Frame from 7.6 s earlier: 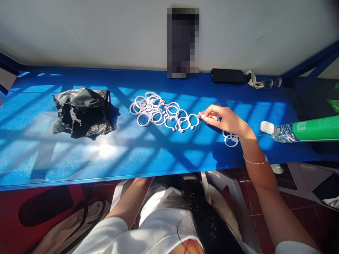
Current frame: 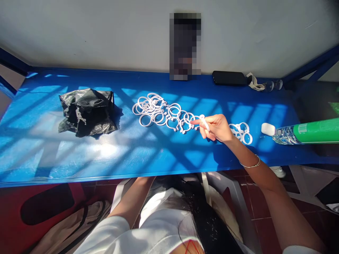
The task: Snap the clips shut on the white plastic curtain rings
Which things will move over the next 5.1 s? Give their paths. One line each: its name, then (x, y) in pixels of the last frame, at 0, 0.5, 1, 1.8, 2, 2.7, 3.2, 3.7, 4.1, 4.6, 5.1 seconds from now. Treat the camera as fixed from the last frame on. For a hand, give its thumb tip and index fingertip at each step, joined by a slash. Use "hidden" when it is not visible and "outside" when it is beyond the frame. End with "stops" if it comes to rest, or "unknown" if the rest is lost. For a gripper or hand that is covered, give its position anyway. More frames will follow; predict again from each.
white plastic curtain ring: (204, 124) (202, 130) (196, 134) (193, 141) (191, 135) hidden hidden hidden hidden hidden hidden
white plastic curtain ring: hidden hidden hidden hidden hidden hidden hidden (210, 121) (185, 131) (189, 133) (199, 131)
small bunch of white curtain rings: (240, 133) (240, 133) (240, 133) (240, 133) (240, 133) (233, 134) (214, 123) stops
large pile of white curtain rings: (164, 113) (164, 113) (164, 113) (164, 113) (164, 113) (162, 114) (153, 110) (150, 113) stops
right hand: (199, 122)/(204, 134) (193, 128)/(207, 140) (192, 135)/(202, 147) (200, 133)/(208, 148) (200, 133)/(197, 141) (229, 139)/(231, 122) (211, 124)/(207, 113) (216, 119)/(209, 118) (182, 129)/(187, 135) (188, 123)/(193, 136) (193, 113)/(195, 135)

